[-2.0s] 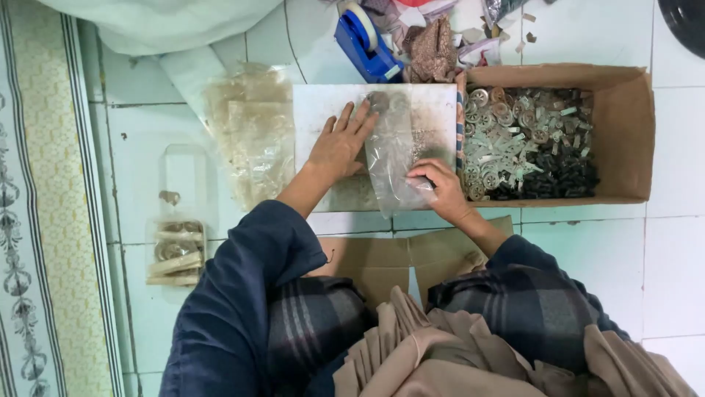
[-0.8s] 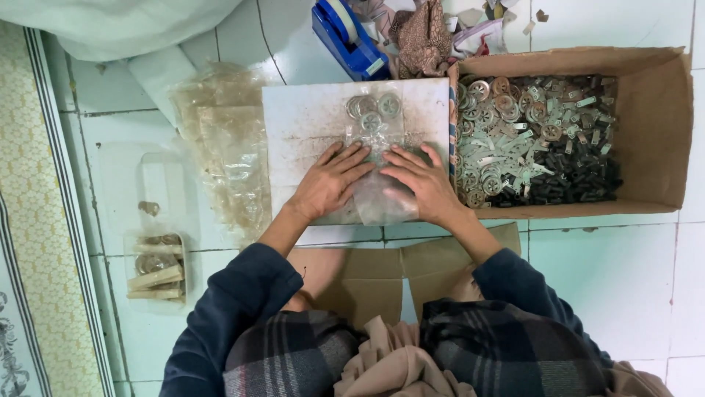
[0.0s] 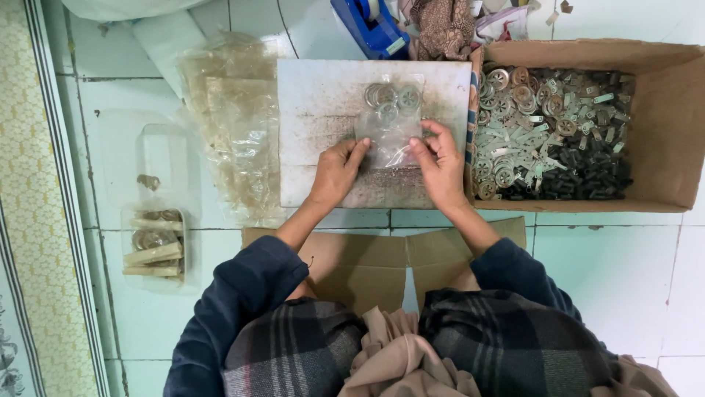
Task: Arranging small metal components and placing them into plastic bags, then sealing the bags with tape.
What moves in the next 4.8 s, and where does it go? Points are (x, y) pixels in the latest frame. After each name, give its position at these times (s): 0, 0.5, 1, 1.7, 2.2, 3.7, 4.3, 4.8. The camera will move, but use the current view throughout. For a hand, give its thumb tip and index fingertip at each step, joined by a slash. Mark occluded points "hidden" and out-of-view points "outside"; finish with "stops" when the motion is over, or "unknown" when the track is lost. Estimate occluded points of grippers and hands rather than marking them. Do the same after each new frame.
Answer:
clear plastic bag of metal wheels: (392, 125) (392, 129) (391, 127) (394, 122) (393, 122) (394, 109) stops
left hand: (365, 143)/(366, 160) (370, 148)/(377, 125) (380, 170)/(393, 148) (375, 153)/(372, 148) (370, 141)/(372, 126) (369, 120)/(378, 117) (383, 129)/(395, 123) (372, 126)/(395, 122)
right hand: (412, 141)/(419, 121) (411, 151)/(403, 139) (411, 154)/(408, 137) (404, 150)/(406, 145) (410, 139)/(408, 138) (411, 121)/(427, 133) (412, 102)/(424, 97) (391, 26)/(396, 31)

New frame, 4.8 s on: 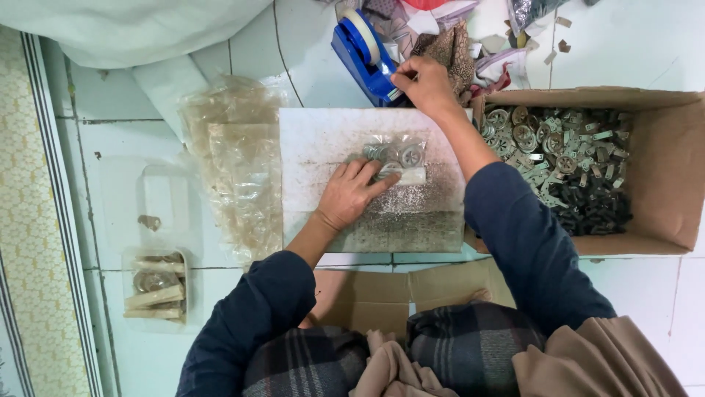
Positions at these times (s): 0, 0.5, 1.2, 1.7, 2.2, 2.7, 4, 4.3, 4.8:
clear plastic bag of metal wheels: (395, 159) (395, 159) (394, 160) (394, 158) (394, 159) (390, 156) (141, 279) (156, 269) (150, 271)
left hand: (374, 176)/(397, 173) (375, 175)/(396, 172) (374, 177)/(394, 174) (381, 183)/(391, 177) (380, 181)/(391, 176) (377, 188)/(385, 181) (140, 292)/(112, 278) (139, 281)/(117, 269) (303, 127)/(320, 108)
right hand: (391, 75)/(396, 79) (402, 74)/(400, 80) (412, 91)/(423, 95) (415, 150)/(413, 152) (404, 167)/(414, 164) (398, 163)/(417, 149) (159, 301)/(137, 287) (166, 278)/(151, 272) (354, 88)/(339, 80)

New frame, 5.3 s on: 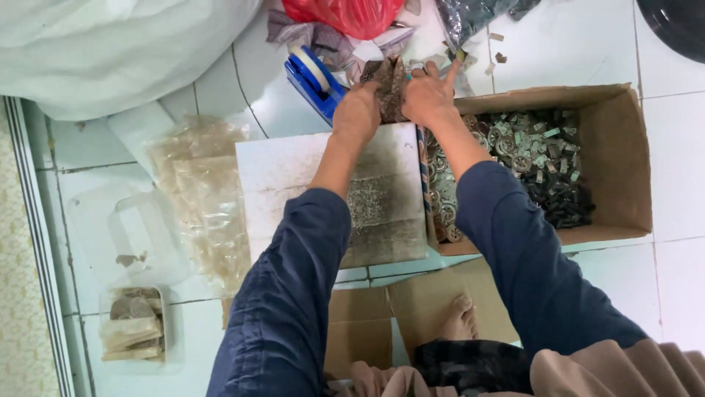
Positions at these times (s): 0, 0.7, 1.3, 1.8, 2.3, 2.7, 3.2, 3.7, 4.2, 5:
brown patterned cloth: (387, 86) (404, 72) (386, 76) (403, 102) (367, 81) (397, 91) stops
round spoked metal wheel: hidden hidden hidden hidden hidden hidden hidden (389, 160) (315, 169) (322, 157)
round spoked metal wheel: hidden hidden hidden hidden hidden hidden hidden (400, 151) (338, 157) (350, 151)
left hand: (372, 100)/(380, 85) (371, 78)/(391, 105) (397, 69)/(370, 53) (393, 47)/(386, 64) (445, 99)/(452, 85) (464, 200)/(469, 196) (469, 188)/(472, 185) (380, 153)/(392, 146) (326, 155)/(321, 155) (317, 144)/(327, 143)
right hand: (406, 107)/(412, 109) (419, 82)/(387, 91) (420, 62)/(391, 63) (426, 73)/(387, 70) (502, 104)/(497, 95) (481, 204)/(485, 198) (480, 194)/(482, 188) (402, 149)/(399, 149) (341, 156)/(340, 154) (353, 147)/(352, 143)

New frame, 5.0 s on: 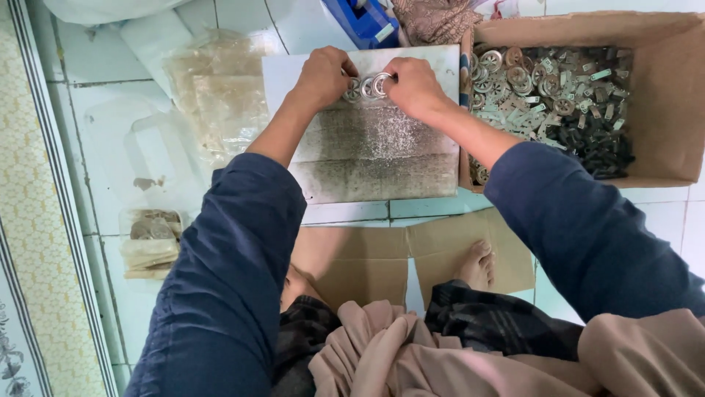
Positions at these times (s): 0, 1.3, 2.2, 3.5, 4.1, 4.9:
round spoked metal wheel: hidden hidden (385, 107) (371, 105) stops
left hand: (344, 79)/(354, 79) (488, 138)/(480, 148) (357, 108)/(357, 107) (486, 144)/(489, 146) (491, 143)/(491, 148) (369, 131)/(368, 123)
right hand: (385, 81)/(383, 77) (500, 151)/(498, 143) (389, 104)/(387, 101) (504, 130)/(504, 124) (508, 152)/(510, 139) (417, 107)/(418, 97)

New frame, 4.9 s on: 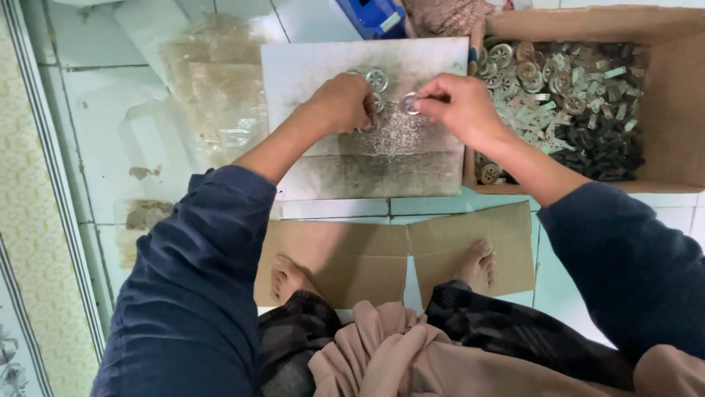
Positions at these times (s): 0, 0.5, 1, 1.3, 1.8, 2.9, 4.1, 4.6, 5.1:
round spoked metal wheel: (368, 124) (351, 133) (349, 132) stops
round spoked metal wheel: (411, 104) (371, 128) stops
left hand: (369, 128)/(368, 120) (349, 127)/(344, 118) (357, 116)/(348, 106) (448, 109)/(451, 101) (478, 153)/(475, 158) (501, 140)/(492, 147) (346, 149)/(333, 142) (345, 147)/(343, 139) (333, 140)/(334, 127)
right hand: (418, 106)/(420, 95) (372, 131)/(379, 118) (383, 122)/(388, 109) (460, 102)/(472, 91) (507, 162)/(498, 149) (507, 157)/(500, 150) (366, 147)/(370, 146) (381, 149)/(381, 148) (368, 150)/(376, 156)

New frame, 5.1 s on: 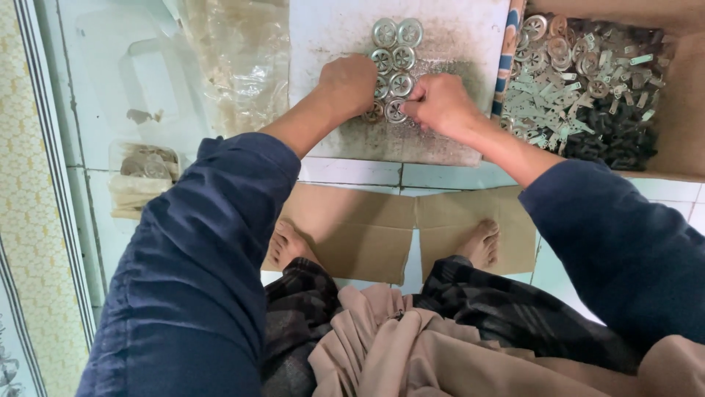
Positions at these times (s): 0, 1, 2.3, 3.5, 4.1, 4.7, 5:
left hand: (360, 98)/(362, 85) (516, 124)/(516, 131) (529, 110)/(529, 110) (362, 135)/(358, 130) (366, 134)/(354, 121) (369, 135)/(360, 124) (368, 134)/(360, 122)
right hand: (402, 108)/(410, 115) (551, 129)/(551, 123) (541, 117)/(548, 110) (403, 135)/(402, 122) (392, 130)/(396, 118) stops

